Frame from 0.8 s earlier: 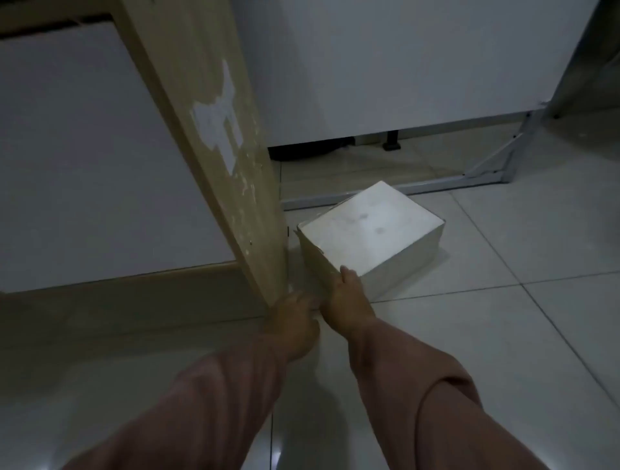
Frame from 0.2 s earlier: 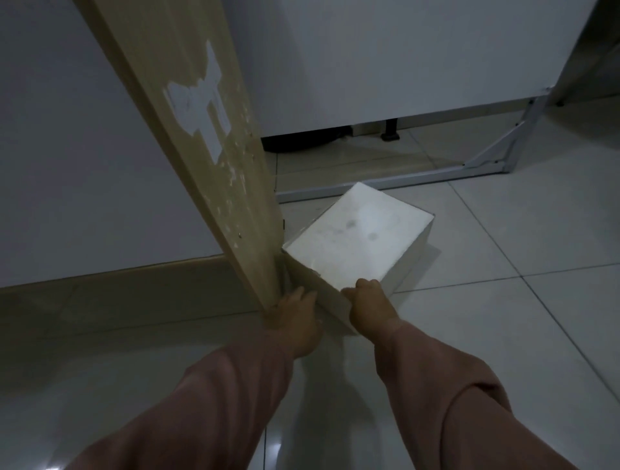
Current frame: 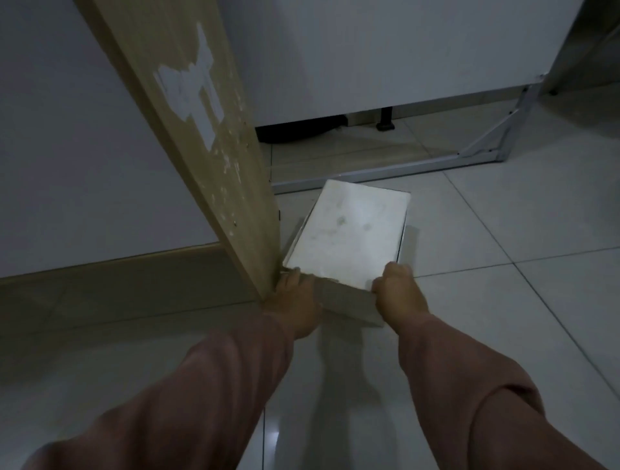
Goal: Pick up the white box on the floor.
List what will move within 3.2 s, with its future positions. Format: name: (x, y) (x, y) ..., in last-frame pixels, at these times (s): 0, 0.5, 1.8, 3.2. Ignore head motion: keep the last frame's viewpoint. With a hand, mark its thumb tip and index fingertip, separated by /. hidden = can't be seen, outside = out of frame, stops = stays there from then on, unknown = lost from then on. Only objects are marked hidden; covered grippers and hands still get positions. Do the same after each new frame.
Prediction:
white cardboard box: (349, 245) (351, 245) (346, 356) (345, 340)
left hand: (320, 300)/(312, 270) (318, 280)/(293, 262) (281, 415)/(276, 424) (285, 345)/(308, 370)
right hand: (389, 292)/(376, 285) (383, 290)/(383, 270) (404, 415)/(402, 374) (384, 324)/(393, 313)

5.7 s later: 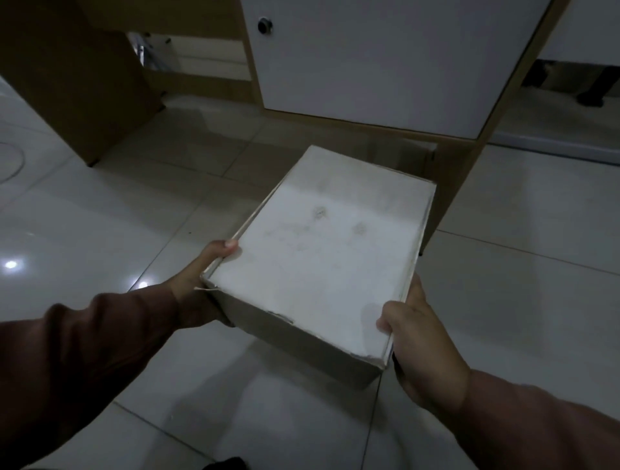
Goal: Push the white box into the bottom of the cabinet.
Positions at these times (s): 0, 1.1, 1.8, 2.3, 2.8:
white cardboard box: (324, 258) (361, 258) (363, 248) (379, 208) (380, 206)
left hand: (239, 247)/(259, 261) (318, 272)/(315, 273) (318, 373)/(328, 308) (351, 293)/(364, 238) (341, 289)/(349, 238)
right hand: (381, 325)/(379, 262) (405, 290)/(407, 262) (352, 353)/(357, 295) (378, 291)/(376, 243) (392, 296)/(402, 254)

